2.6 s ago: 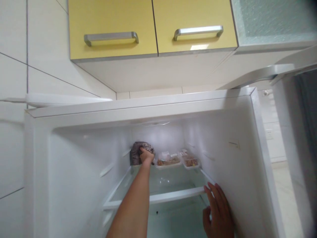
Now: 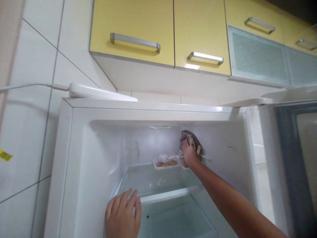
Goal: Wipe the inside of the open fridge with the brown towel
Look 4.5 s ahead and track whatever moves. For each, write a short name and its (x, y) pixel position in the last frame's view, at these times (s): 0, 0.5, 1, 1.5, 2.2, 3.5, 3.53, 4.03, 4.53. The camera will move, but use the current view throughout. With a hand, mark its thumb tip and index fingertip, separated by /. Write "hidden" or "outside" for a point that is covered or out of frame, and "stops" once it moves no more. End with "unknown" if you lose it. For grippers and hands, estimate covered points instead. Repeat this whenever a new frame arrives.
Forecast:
brown patterned towel: (191, 144) (191, 143) (210, 155) (206, 161) (216, 158) (196, 136) (195, 136) (186, 136) (202, 137)
right hand: (183, 150)/(178, 141) (187, 148)/(182, 144) (204, 166)/(198, 158) (204, 176)/(197, 171) (208, 168)/(199, 157) (189, 142)/(187, 139) (188, 142)/(185, 139) (183, 144)/(179, 139) (195, 144)/(191, 140)

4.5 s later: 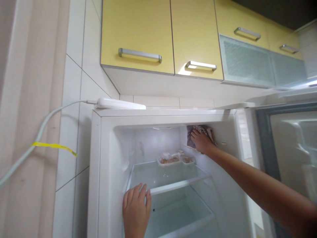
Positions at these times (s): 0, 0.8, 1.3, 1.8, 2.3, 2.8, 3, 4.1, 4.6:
brown patterned towel: (201, 136) (200, 144) (188, 142) (198, 144) (213, 159) (210, 136) (209, 136) (211, 127) (195, 131)
right hand: (195, 142)/(191, 138) (194, 150)/(191, 147) (179, 149)/(179, 146) (195, 153)/(190, 151) (221, 180)/(209, 171) (201, 140)/(197, 138) (198, 138)/(195, 136) (225, 119)/(219, 119) (210, 121)/(201, 117)

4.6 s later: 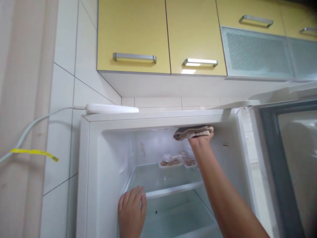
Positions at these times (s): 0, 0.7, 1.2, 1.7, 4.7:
brown patterned towel: (193, 133) (174, 131) (211, 133) (197, 133) hidden
right hand: (209, 122)/(199, 118) (184, 125)/(182, 122) (219, 126)/(222, 119) (211, 125)/(203, 117) unknown

